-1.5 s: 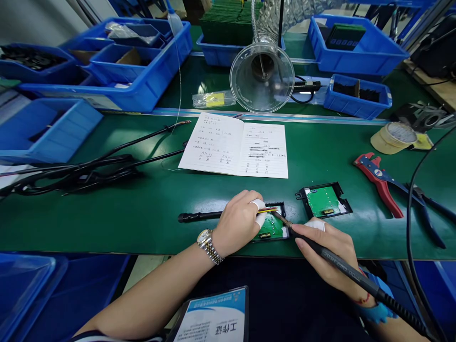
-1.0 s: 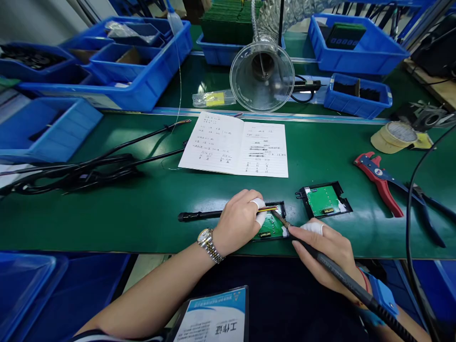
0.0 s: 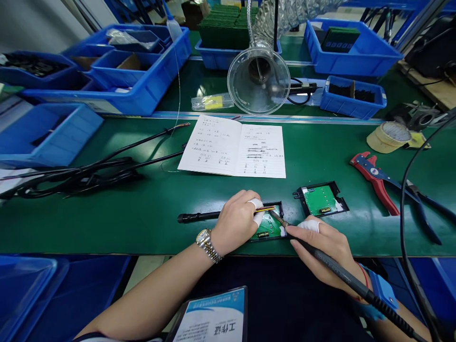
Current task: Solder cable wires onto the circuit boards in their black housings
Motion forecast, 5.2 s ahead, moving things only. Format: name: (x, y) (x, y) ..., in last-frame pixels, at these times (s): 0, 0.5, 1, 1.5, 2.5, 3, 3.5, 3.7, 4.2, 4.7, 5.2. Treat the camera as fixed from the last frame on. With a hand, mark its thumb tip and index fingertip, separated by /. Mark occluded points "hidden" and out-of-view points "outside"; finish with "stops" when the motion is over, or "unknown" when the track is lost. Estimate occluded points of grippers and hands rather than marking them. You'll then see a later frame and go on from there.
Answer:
soldering iron: (328, 261) (325, 244) (313, 241) (312, 239) (311, 240) (311, 242) (311, 240) (312, 241) (348, 267) (333, 269) (330, 268)
left hand: (260, 210)/(261, 211) (259, 210)/(261, 211) (260, 210)/(262, 211) (266, 209)/(269, 204) (267, 204)/(267, 210) (267, 211)/(269, 210) (267, 209)/(265, 211) (267, 211)/(268, 212) (265, 211)/(264, 214) (262, 213)/(264, 214) (260, 214)/(264, 214)
right hand: (298, 243)/(287, 230) (303, 236)/(299, 221) (293, 239)/(291, 217) (293, 238)/(292, 216) (292, 239)/(292, 217) (292, 239)/(291, 218) (292, 239)/(292, 216) (292, 239)/(291, 216) (319, 248)/(318, 230) (303, 247)/(295, 235) (302, 249)/(292, 235)

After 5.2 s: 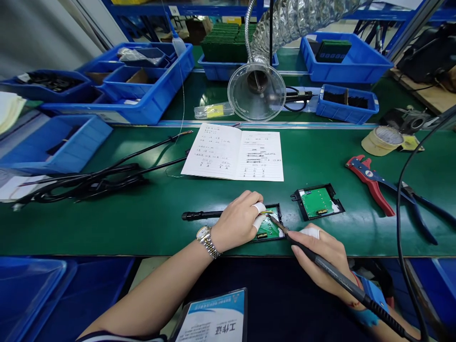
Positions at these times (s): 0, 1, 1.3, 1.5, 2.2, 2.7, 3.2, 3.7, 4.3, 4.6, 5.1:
soldering iron: (325, 265) (323, 265) (319, 272) (326, 271) (317, 248) (307, 244) (306, 245) (326, 263) (327, 259) (327, 261) (331, 265)
short black cable with connector and coloured wires: (214, 215) (214, 213) (214, 214) (215, 213) (214, 214) (212, 216) (215, 204) (212, 212) stops
right hand: (298, 248)/(288, 234) (296, 247)/(286, 235) (295, 252)/(283, 238) (300, 252)/(288, 238) (298, 241)/(295, 226) (289, 241)/(286, 222) (289, 240)/(285, 223) (301, 248)/(294, 233) (298, 244)/(287, 233) (297, 245)/(287, 235) (304, 248)/(293, 237)

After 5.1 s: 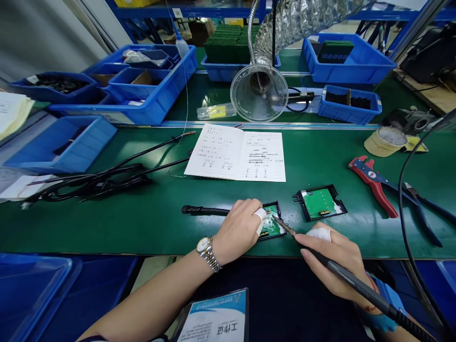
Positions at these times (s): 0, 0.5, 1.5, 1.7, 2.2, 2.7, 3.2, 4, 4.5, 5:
soldering iron: (333, 266) (308, 243) (304, 237) (305, 237) (305, 237) (305, 236) (304, 237) (305, 237) (342, 283) (326, 268)
short black cable with connector and coloured wires: (216, 212) (216, 212) (206, 214) (204, 218) (203, 227) (208, 224) (214, 221) (213, 211) stops
left hand: (261, 217)/(262, 219) (260, 217)/(262, 220) (249, 218)/(251, 215) (247, 220)/(247, 223) (245, 220)/(250, 225) (261, 216)/(264, 202) (265, 211)/(266, 212) (263, 218)/(259, 222) stops
right hand: (306, 249)/(296, 238) (290, 240)/(286, 219) (289, 237)/(286, 216) (289, 236)/(287, 216) (289, 235)/(287, 214) (289, 236)/(287, 216) (289, 237)/(287, 216) (288, 236)/(287, 214) (314, 260)/(305, 247) (301, 252)/(290, 240)

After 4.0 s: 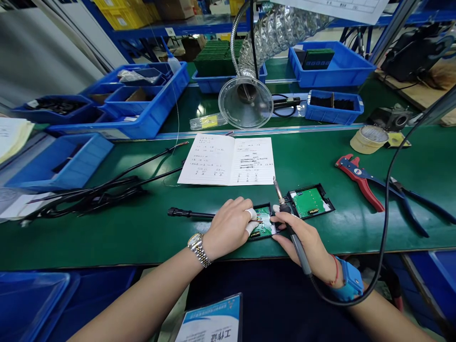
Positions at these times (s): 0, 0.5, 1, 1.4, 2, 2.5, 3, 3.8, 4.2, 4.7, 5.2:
soldering iron: (294, 236) (324, 275) (311, 264) (310, 268) (305, 248) (294, 238) (292, 238) (292, 239) (292, 239) (327, 259) (319, 247)
short black cable with connector and coloured wires: (205, 217) (204, 216) (204, 217) (204, 217) (204, 217) (204, 219) (204, 223) (204, 223) (205, 223) (200, 225) (200, 226)
right hand: (278, 236)/(275, 214) (300, 256)/(289, 244) (289, 250)/(278, 239) (288, 251)/(276, 240) (287, 241)/(281, 227) (279, 237)/(273, 220) (280, 236)/(273, 220) (279, 237)/(273, 219) (280, 236)/(272, 220) (300, 248)/(291, 235) (296, 241)/(283, 236)

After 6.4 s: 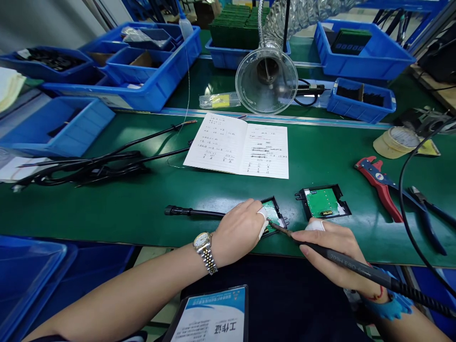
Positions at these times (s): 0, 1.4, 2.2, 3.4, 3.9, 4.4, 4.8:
soldering iron: (336, 257) (294, 237) (313, 245) (335, 225) (335, 226) (340, 227) (341, 229)
green circuit board in black housing: (266, 218) (261, 221) (260, 223) stops
short black cable with connector and coloured wires: (204, 213) (203, 219) stops
left hand: (265, 219)/(258, 226) (247, 226)/(253, 234) (254, 228)/(254, 236) stops
right hand: (305, 244)/(292, 237) (283, 236)/(275, 222) (293, 241)/(286, 226) (304, 232)/(292, 230) (304, 232)/(291, 228) (308, 231)/(295, 230) (311, 233)/(297, 231)

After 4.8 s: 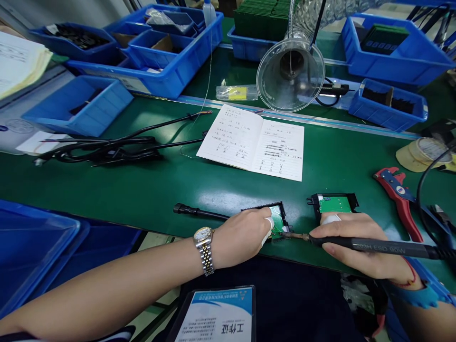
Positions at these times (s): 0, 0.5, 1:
soldering iron: (363, 244) outside outside
right hand: (326, 243)/(312, 239) outside (446, 164)/(448, 151)

